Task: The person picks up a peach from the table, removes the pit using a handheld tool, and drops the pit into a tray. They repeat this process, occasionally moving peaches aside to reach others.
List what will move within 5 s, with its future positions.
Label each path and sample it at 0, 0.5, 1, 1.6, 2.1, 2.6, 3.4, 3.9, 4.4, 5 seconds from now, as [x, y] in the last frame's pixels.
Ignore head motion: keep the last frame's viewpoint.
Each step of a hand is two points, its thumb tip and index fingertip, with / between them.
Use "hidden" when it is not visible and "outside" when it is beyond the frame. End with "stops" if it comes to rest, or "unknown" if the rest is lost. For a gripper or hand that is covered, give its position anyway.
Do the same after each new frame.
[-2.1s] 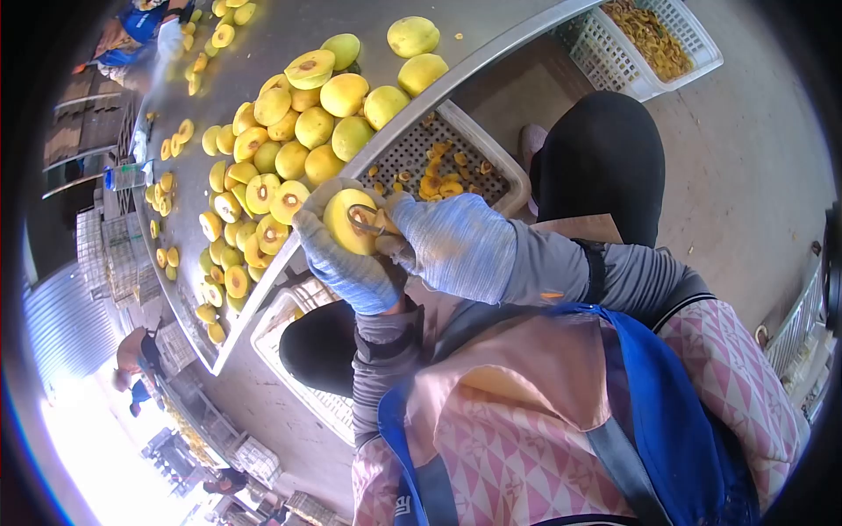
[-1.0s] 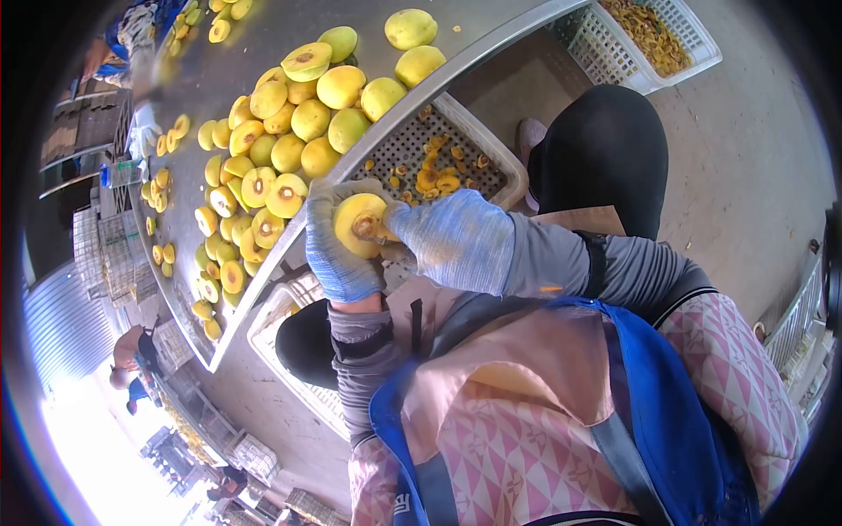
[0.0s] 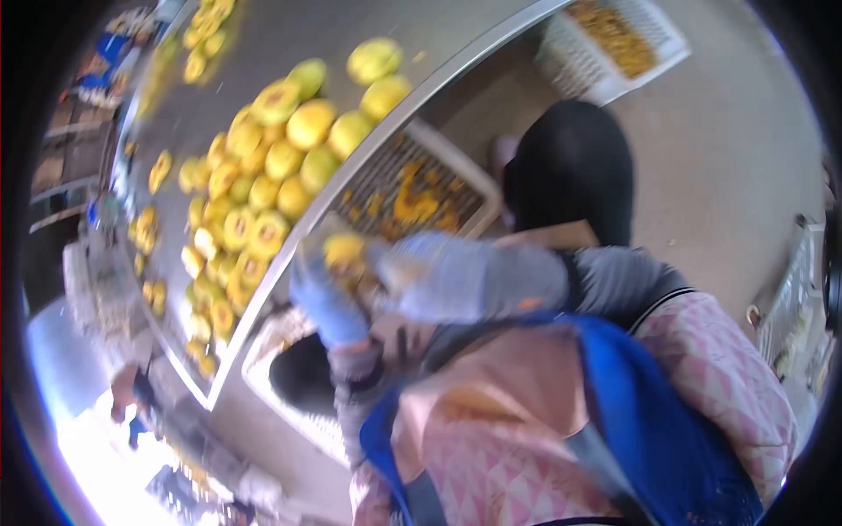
pitting tool with wooden handle: [367, 270] [358, 255] [362, 267] [363, 279] [368, 285] [369, 291] [366, 256] [369, 267] [380, 226] [387, 221]
yellow peach half: [346, 258] [336, 241] [343, 255] [346, 268] [351, 265] [351, 271] [264, 381] hidden hidden hidden
large golden peach half: [311, 122] [311, 122] [311, 122] [311, 122] [311, 122] [311, 122] [311, 122] [311, 122] [314, 115] [307, 218]
yellow-green peach half: [276, 101] [276, 101] [276, 101] [276, 101] [276, 101] [276, 101] [276, 101] [276, 101] [275, 86] [266, 86]
left hand: [311, 247]/[323, 234] [298, 251]/[320, 212] [319, 257]/[324, 231] [306, 270]/[325, 241] [307, 261]/[331, 234] [310, 267]/[334, 242] [228, 388]/[241, 356] [304, 289]/[291, 278] [328, 131]/[310, 103] [326, 228]/[285, 195]
right hand: [372, 301]/[378, 279] [358, 279]/[359, 266] [359, 276]/[366, 277] [354, 286]/[365, 290] [356, 271]/[379, 285] [360, 281]/[387, 308] [378, 271]/[381, 241] [381, 269]/[364, 251] [395, 236]/[390, 213] [406, 223]/[409, 216]

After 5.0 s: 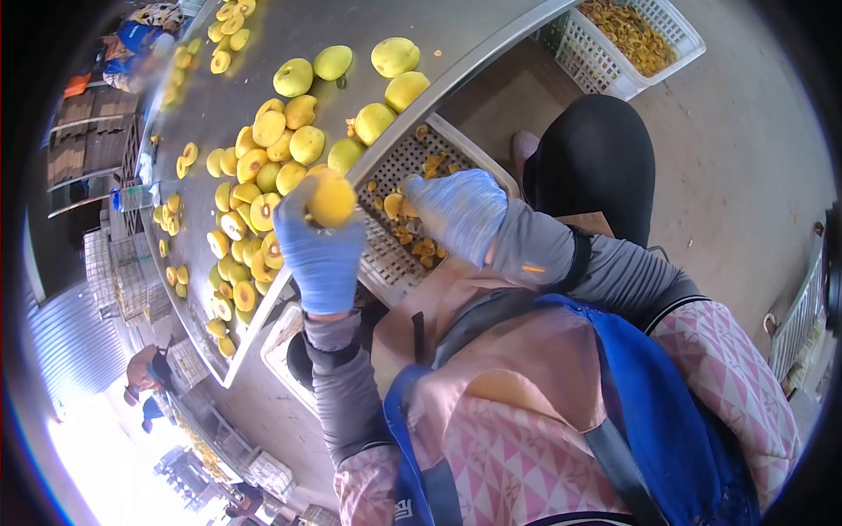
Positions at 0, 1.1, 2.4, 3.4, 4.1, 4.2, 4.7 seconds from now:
pitting tool with wooden handle: [405, 206] [382, 222] [374, 253] [374, 254] [380, 258] stops
large golden peach half: [330, 201] [340, 242] [370, 268] [358, 259] [363, 255] stops
left hand: [347, 211]/[310, 179] [314, 243]/[322, 218] [319, 260]/[350, 235] [305, 262]/[334, 231] [320, 251]/[338, 228] [327, 249]/[339, 229] [342, 245]/[345, 227]
right hand: [424, 208]/[426, 202] [388, 242]/[401, 222] [372, 259]/[366, 237] [386, 275]/[393, 251] [394, 276]/[392, 248] [396, 276]/[390, 249] [389, 280]/[399, 267]

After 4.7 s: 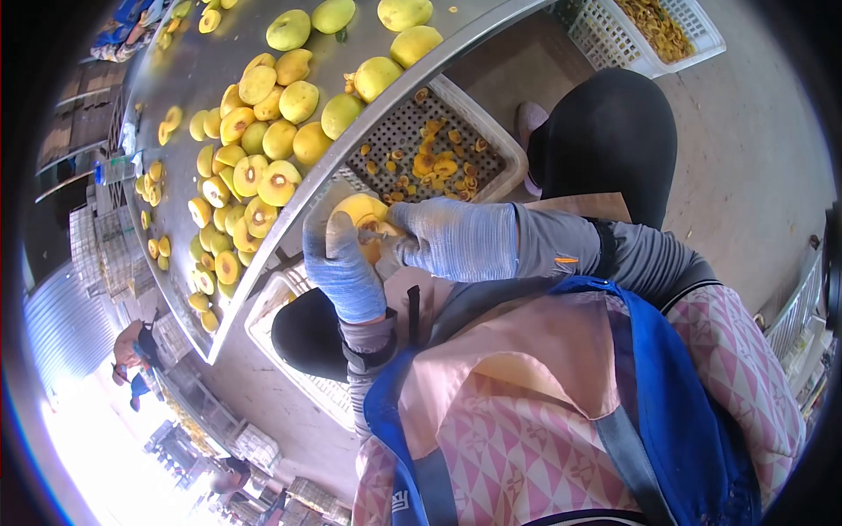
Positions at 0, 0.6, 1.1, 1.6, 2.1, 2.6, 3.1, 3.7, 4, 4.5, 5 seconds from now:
pitting tool with wooden handle: [384, 230] [382, 225] [385, 241] [380, 242] [395, 222] [402, 195] [376, 185] [371, 190] [375, 199] [379, 206] [371, 201]
large golden peach half: [362, 224] [360, 218] [361, 221] [357, 230] [257, 351] hidden hidden hidden hidden hidden hidden
greenish-yellow peach half: [342, 116] [342, 116] [342, 116] [342, 116] [342, 116] [340, 110] [305, 160] [348, 194] [350, 202] [357, 207] [346, 204]
left hand: [336, 212]/[339, 192] [333, 216]/[333, 190] [344, 221]/[330, 193] [333, 229]/[333, 201] [227, 352]/[230, 334] [338, 115]/[315, 97] [255, 153]/[305, 123] [302, 188]/[328, 155] [296, 186]/[341, 163] [309, 180]/[359, 167] [290, 200]/[319, 164]
right hand: [389, 254]/[400, 239] [387, 249]/[400, 231] [387, 244]/[406, 273] [378, 245]/[382, 233] [408, 230]/[413, 212] [411, 217]/[416, 184] [386, 206]/[398, 170] [378, 218]/[391, 181] [383, 230]/[394, 186] [382, 233]/[385, 203] [379, 230]/[385, 183]

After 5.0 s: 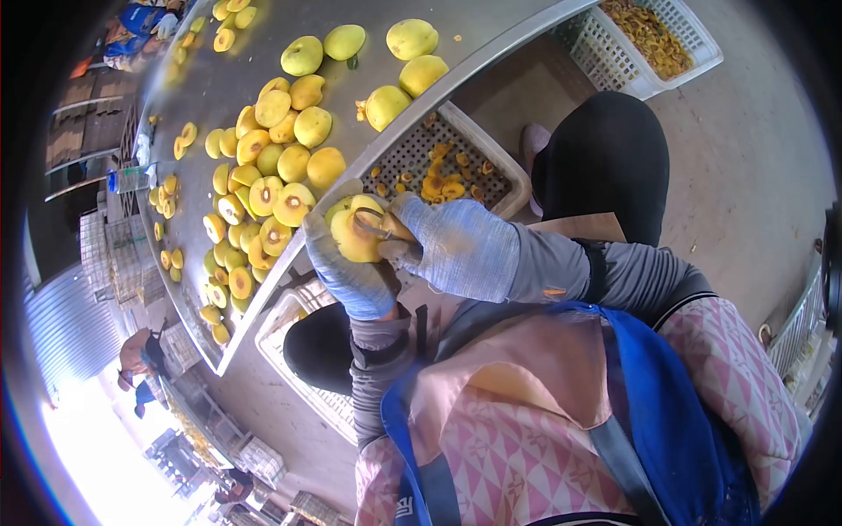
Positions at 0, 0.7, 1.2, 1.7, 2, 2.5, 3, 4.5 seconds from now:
pitting tool with wooden handle: [383, 226] [390, 242] [388, 241] [392, 249] [388, 242] [391, 238] [392, 238] [377, 219]
greenish-yellow peach half: [359, 227] [369, 233] [371, 232] [376, 234] [368, 229] [373, 226] [319, 288] hidden
orange-yellow peach half: [326, 167] [326, 167] [326, 167] [326, 167] [326, 167] [326, 167] [326, 167] [351, 219]
left hand: [307, 223]/[334, 190] [317, 224]/[355, 196] [323, 211]/[357, 190] [330, 222]/[364, 200] [340, 233]/[351, 199] [340, 226]/[351, 200] [270, 287]/[301, 255] [295, 224]/[331, 189]
right hand: [390, 254]/[396, 209] [392, 267]/[404, 236] [394, 264]/[404, 232] [389, 271]/[396, 267] [386, 258]/[398, 283] [395, 254]/[405, 232] [393, 250]/[394, 244] [388, 245]/[392, 209]

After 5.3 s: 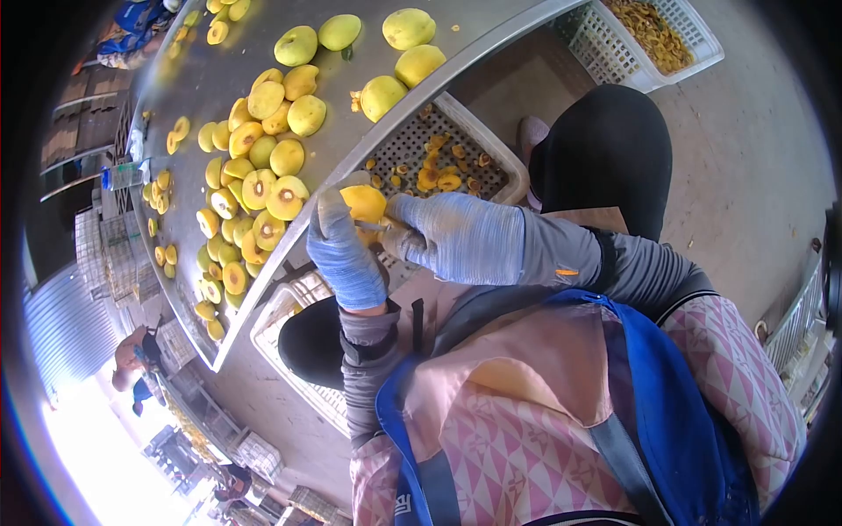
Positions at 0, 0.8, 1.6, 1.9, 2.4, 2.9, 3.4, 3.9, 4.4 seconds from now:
pitting tool with wooden handle: [382, 226] [410, 224] [401, 211] [393, 202] [374, 211] [380, 219] [378, 201] [379, 207] [379, 220]
orange-yellow peach half: [362, 210] [262, 355] hidden hidden hidden hidden hidden hidden hidden
pale yellow peach half: [287, 156] [287, 156] [296, 152] [275, 157] [340, 219] [352, 219] [365, 215] [355, 210] [358, 223]
left hand: [324, 196]/[350, 189] [244, 346]/[248, 338] [308, 159]/[284, 145] [245, 159]/[274, 127] [283, 220]/[322, 175] [318, 204]/[341, 177] [391, 206]/[375, 185] [321, 218]/[331, 175] [322, 221]/[342, 186]
right hand: [393, 246]/[389, 216] [425, 239]/[418, 218] [421, 231]/[415, 211] [396, 227]/[407, 196] [383, 237]/[388, 198] [384, 246]/[401, 213] [389, 226]/[381, 182] [386, 233]/[396, 200] [392, 243]/[393, 202]

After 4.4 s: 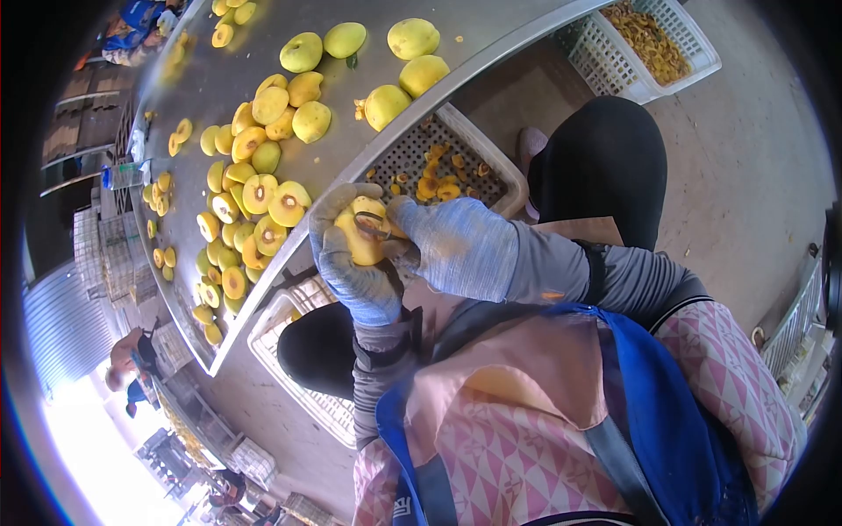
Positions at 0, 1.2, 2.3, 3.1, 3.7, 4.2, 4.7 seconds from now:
left hand: [327, 227]/[348, 193] [337, 215]/[371, 193] [333, 225]/[366, 202] [323, 223]/[357, 196] [344, 219]/[371, 202] [318, 218]/[360, 191] [325, 217]/[362, 199]
right hand: [396, 250]/[397, 210] [409, 258]/[411, 228] [399, 259]/[407, 225] [393, 259]/[400, 226] [394, 266]/[405, 235] [385, 252]/[384, 210] [393, 258]/[398, 232]

